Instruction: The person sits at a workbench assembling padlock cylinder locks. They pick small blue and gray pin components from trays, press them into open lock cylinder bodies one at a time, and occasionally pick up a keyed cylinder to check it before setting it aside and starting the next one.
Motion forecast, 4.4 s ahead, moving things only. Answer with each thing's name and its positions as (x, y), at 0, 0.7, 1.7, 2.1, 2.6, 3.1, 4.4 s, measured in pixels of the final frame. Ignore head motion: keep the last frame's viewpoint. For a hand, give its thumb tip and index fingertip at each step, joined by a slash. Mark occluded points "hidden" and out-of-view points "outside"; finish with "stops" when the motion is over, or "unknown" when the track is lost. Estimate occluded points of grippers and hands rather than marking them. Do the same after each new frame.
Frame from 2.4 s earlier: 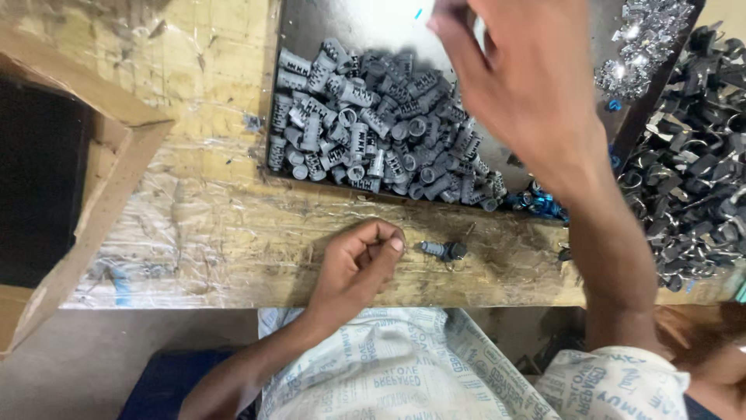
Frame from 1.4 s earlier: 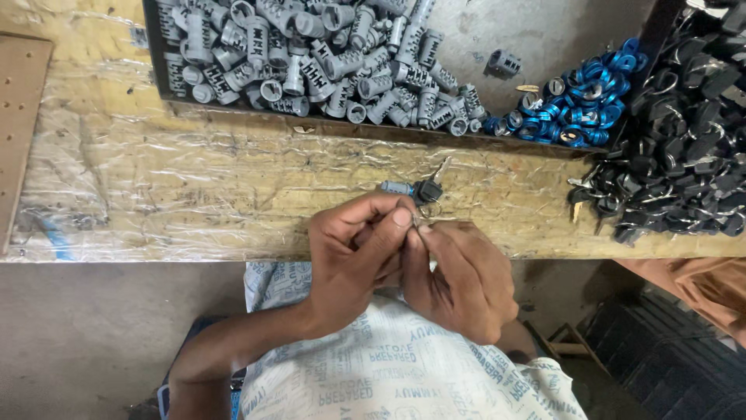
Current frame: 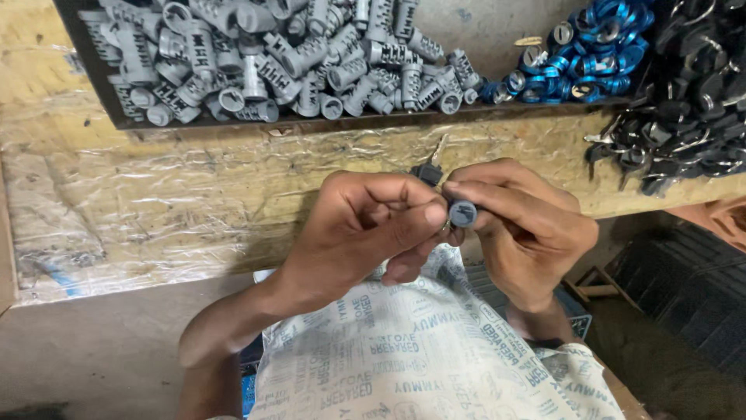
gray lock cylinder body: (462, 213) (432, 224) (441, 214) (391, 199) (352, 180) (358, 179) (369, 178)
blue lock cap: hidden hidden hidden hidden hidden outside (537, 17)
left hand: (433, 214)/(446, 236) (409, 216)/(407, 232) (424, 205)/(420, 196) (381, 198)/(377, 183) (345, 182)/(348, 173) (357, 186)/(361, 179) (372, 179)/(373, 167)
right hand: (478, 207)/(465, 190) (444, 203)/(433, 196) (454, 210)/(438, 183) (410, 219)/(407, 180) outside outside (548, 8)/(538, 5)

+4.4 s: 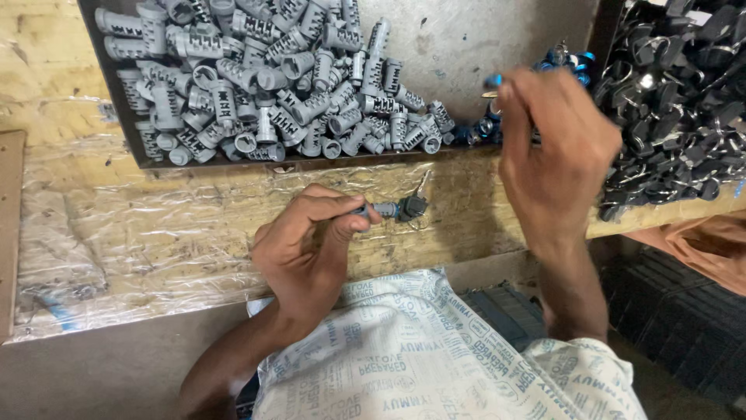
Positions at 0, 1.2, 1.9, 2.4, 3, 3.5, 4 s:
black keys on a ring with a blue-capped cylinder: (407, 207) (407, 207) (415, 218) (413, 227) (406, 226) (386, 205) (411, 286)
gray lock cylinder body: (361, 211) (369, 253) (353, 243) (339, 250) (368, 239) (367, 233) hidden
blue lock cap: (494, 81) (374, 250) (362, 240) (348, 249) (373, 237) (372, 233) (398, 287)
left hand: (362, 212)/(362, 202) (375, 244)/(384, 232) (361, 244)/(375, 240) (352, 255)/(359, 241) (369, 240)/(375, 229) (364, 218)/(370, 237) (384, 253)/(377, 271)
right hand: (503, 74)/(495, 72) (409, 254)/(410, 258) (435, 230)/(424, 189) (402, 244)/(420, 235) (398, 242)/(419, 248) (377, 241)/(392, 218) (411, 259)/(426, 273)

